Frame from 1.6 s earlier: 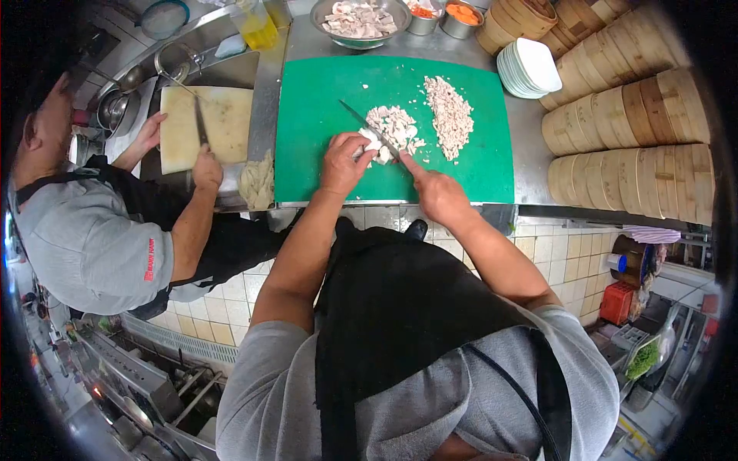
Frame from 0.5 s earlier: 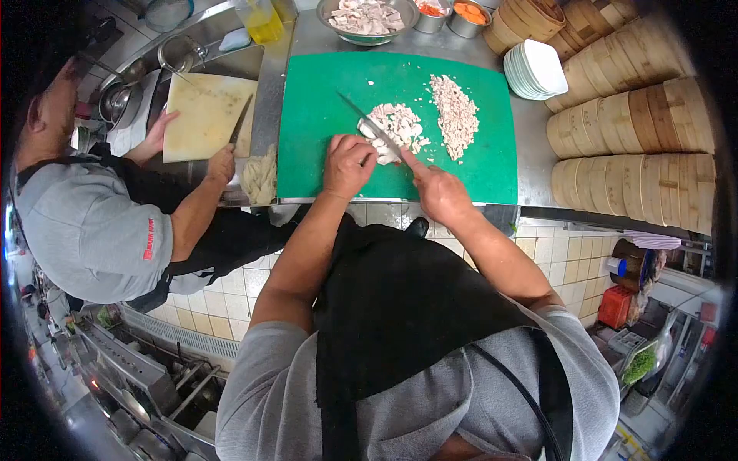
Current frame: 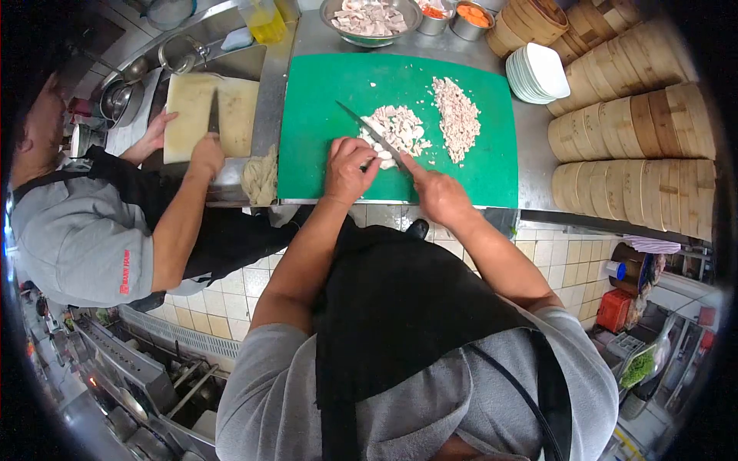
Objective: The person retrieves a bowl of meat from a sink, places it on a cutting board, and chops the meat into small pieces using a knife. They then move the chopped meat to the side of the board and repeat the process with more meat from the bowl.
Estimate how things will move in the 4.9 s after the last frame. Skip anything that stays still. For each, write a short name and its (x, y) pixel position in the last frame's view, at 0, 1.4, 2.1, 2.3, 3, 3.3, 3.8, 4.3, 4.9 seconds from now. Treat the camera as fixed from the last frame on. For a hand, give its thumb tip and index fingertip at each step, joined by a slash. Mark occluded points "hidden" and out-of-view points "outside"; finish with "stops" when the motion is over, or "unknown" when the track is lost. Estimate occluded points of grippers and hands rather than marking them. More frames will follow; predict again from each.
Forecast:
long yellow-handled knife: (384, 143) (378, 146) (432, 126) (430, 134) (404, 121) (412, 120) (435, 127) (429, 122) (421, 119)
black-handled chef's knife: (213, 122) (213, 122) (213, 122) (213, 122) (213, 122) (213, 122) (213, 122) (213, 122) (300, 96)
left hand: (377, 160)/(373, 157) (363, 162)/(362, 157) (393, 180)/(370, 113) (405, 165)/(381, 104) (382, 138)/(380, 128) (383, 138)/(380, 127) (361, 96)/(340, 78) (384, 144)/(377, 123) (309, 137)/(290, 120)
right hand: (421, 187)/(405, 154) (414, 190)/(398, 154) (450, 176)/(445, 140) (447, 182)/(445, 147) (427, 174)/(425, 133) (433, 171)/(428, 133) (449, 177)/(451, 139) (444, 169)/(444, 132) (444, 175)/(442, 140)

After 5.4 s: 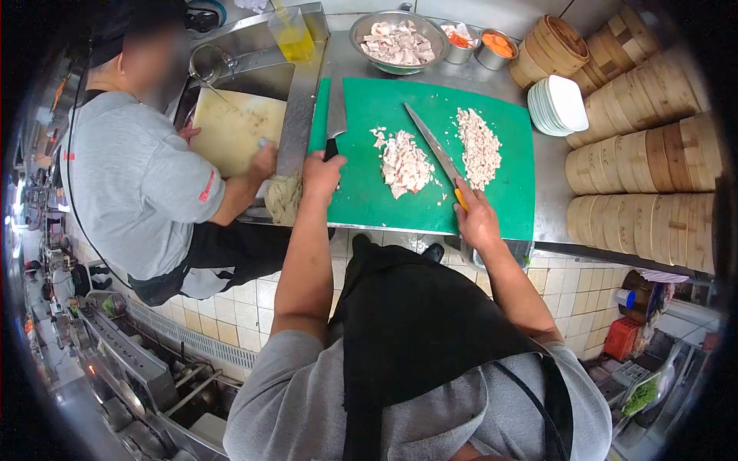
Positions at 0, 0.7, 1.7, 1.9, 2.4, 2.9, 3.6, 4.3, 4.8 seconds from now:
black-handled chef's knife: (336, 122) (342, 113) (340, 114) (340, 118) (336, 102) (332, 116) (325, 49) outside outside
left hand: (344, 159)/(335, 156) (350, 143)/(337, 141) (351, 147)/(334, 143) (350, 149)/(333, 145) (344, 138)/(330, 134) (338, 150)/(324, 145) (313, 70)/(302, 60) outside outside

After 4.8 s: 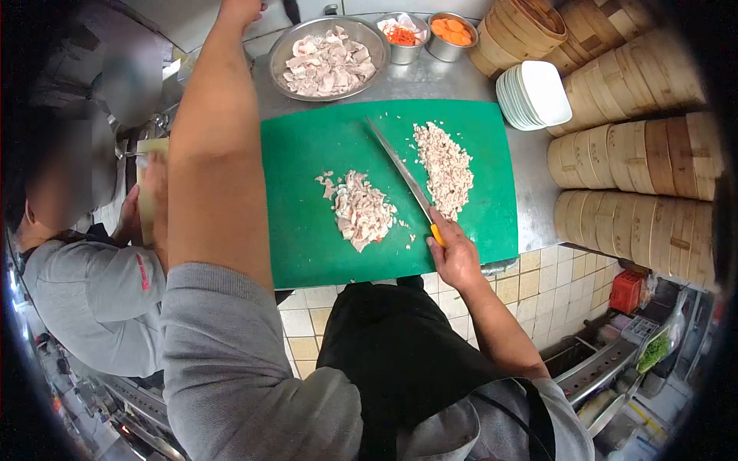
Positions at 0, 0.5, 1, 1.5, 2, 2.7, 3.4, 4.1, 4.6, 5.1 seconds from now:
long yellow-handled knife: (409, 182) (406, 191) (382, 204) (381, 215) (394, 213) (382, 222) (382, 218) (385, 224) (388, 222) (377, 230)
left hand: outside (340, 222)/(318, 191) (363, 231)/(356, 216) (364, 230)/(359, 216) (358, 222)/(345, 203) (361, 230)/(359, 217) (361, 234)/(358, 225) stops
right hand: (432, 240)/(434, 209) (432, 242)/(434, 213) (418, 260)/(410, 226) (418, 269)/(405, 236) (428, 261)/(417, 228) (419, 265)/(410, 232) (417, 266)/(403, 234) (419, 264)/(404, 233) (422, 262)/(408, 232) (416, 273)/(401, 243)

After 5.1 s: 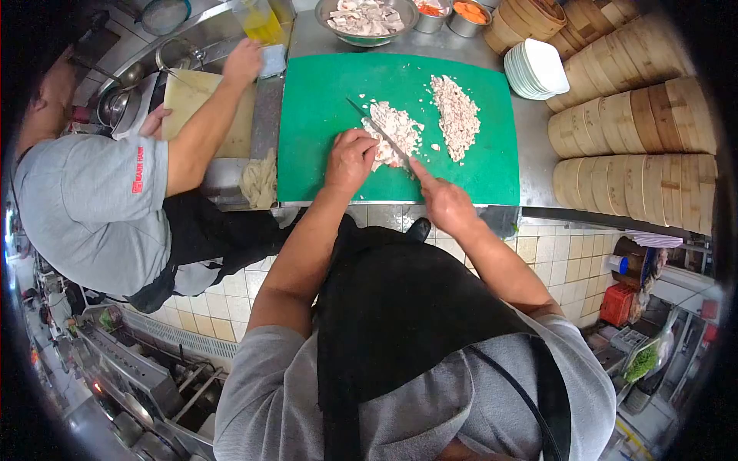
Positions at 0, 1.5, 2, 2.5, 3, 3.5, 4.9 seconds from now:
long yellow-handled knife: (393, 145) (415, 128) (402, 141) (396, 145) (391, 142) (383, 141) (393, 147)
left hand: (373, 150)/(375, 142) (386, 177)/(345, 129) (382, 157)/(374, 132) (381, 153)/(380, 146) (377, 155)/(378, 148) (371, 160)/(372, 155) (366, 165)/(364, 160)
right hand: (425, 193)/(414, 159) (437, 181)/(432, 144) (429, 190)/(419, 154) (427, 188)/(416, 151) (424, 190)/(415, 152) stops

